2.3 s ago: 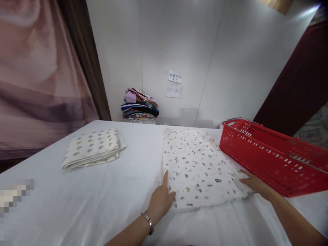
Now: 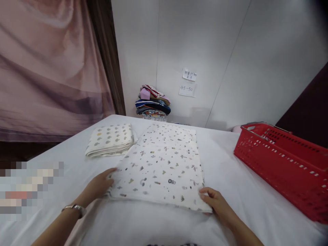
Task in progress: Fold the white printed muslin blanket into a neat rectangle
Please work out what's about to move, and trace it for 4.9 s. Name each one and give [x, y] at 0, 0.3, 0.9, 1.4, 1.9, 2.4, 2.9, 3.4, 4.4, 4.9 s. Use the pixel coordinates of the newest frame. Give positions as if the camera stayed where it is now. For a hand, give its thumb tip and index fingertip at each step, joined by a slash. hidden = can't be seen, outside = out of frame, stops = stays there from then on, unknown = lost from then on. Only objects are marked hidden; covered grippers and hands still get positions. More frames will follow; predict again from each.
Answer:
right hand: [202, 194]/[201, 193] [205, 194]/[204, 182] [211, 197]/[211, 183] [212, 202]/[211, 182] [212, 205]/[211, 182] [211, 203]/[210, 182] [210, 203]/[209, 183] [212, 203]/[210, 183] [208, 201]/[205, 201] [210, 201]/[205, 202]

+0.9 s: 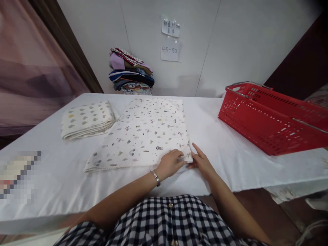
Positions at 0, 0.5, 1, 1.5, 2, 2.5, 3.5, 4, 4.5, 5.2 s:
left hand: [186, 163]/[184, 158] [185, 155]/[185, 160] [187, 161]/[187, 159] [184, 156]/[185, 159] [183, 156]/[182, 157] [185, 156]/[184, 159] [185, 156]/[186, 158] [185, 158]/[184, 160] [181, 164]/[186, 160] [90, 172]/[94, 164]
right hand: [191, 153]/[193, 143] [192, 157]/[193, 142] [192, 159]/[192, 142] [191, 157]/[191, 143] [190, 157]/[191, 144] [191, 157]/[191, 144] [188, 156]/[186, 157] [190, 156]/[187, 158] [188, 156]/[188, 159] [193, 154]/[192, 154]

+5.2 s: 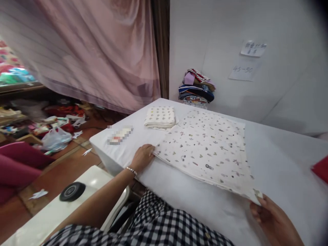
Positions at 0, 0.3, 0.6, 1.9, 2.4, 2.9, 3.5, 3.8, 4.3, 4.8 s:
white printed muslin blanket: [209, 147] [207, 146] [205, 145] [233, 77] [215, 116] [208, 144] [204, 147] [206, 146] [209, 144] [207, 143]
left hand: [153, 154]/[156, 149] [152, 152]/[155, 148] [154, 154]/[156, 148] [191, 44]/[191, 41] [171, 114]/[173, 112] unknown
right hand: [257, 197]/[253, 197] [256, 197]/[256, 198] [258, 198]/[258, 199] outside [288, 146]/[284, 150] [256, 199]/[254, 203] [243, 204]/[242, 209] [242, 209]/[245, 218] [262, 168]/[258, 166] [250, 155]/[250, 157]

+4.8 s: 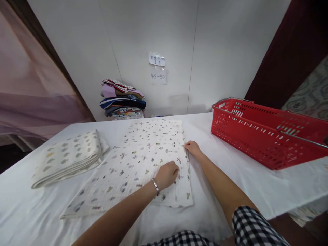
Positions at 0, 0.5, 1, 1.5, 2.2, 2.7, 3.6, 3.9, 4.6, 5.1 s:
left hand: [176, 171]/[178, 175] [176, 171]/[179, 173] [176, 171]/[179, 173] [177, 169]/[179, 171] [190, 159]/[183, 158] [186, 159]/[184, 159] [190, 160]/[185, 158] [186, 160]/[184, 159] [188, 160]/[186, 160] [190, 163]/[187, 155]

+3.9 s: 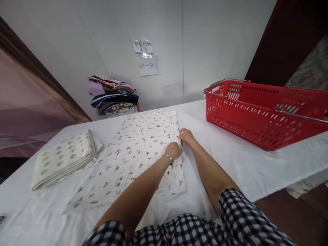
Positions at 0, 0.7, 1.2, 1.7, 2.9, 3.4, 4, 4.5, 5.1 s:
right hand: [180, 137]/[180, 132] [180, 137]/[180, 132] [179, 136]/[180, 132] [177, 128]/[178, 124] [176, 126]/[176, 120] unknown

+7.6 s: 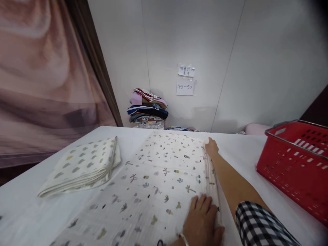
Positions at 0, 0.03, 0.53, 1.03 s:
white printed muslin blanket: [159, 188] [159, 188] [164, 191] [160, 196]
left hand: [224, 233]/[219, 210] [225, 233]/[219, 210] [232, 244]/[220, 221] outside

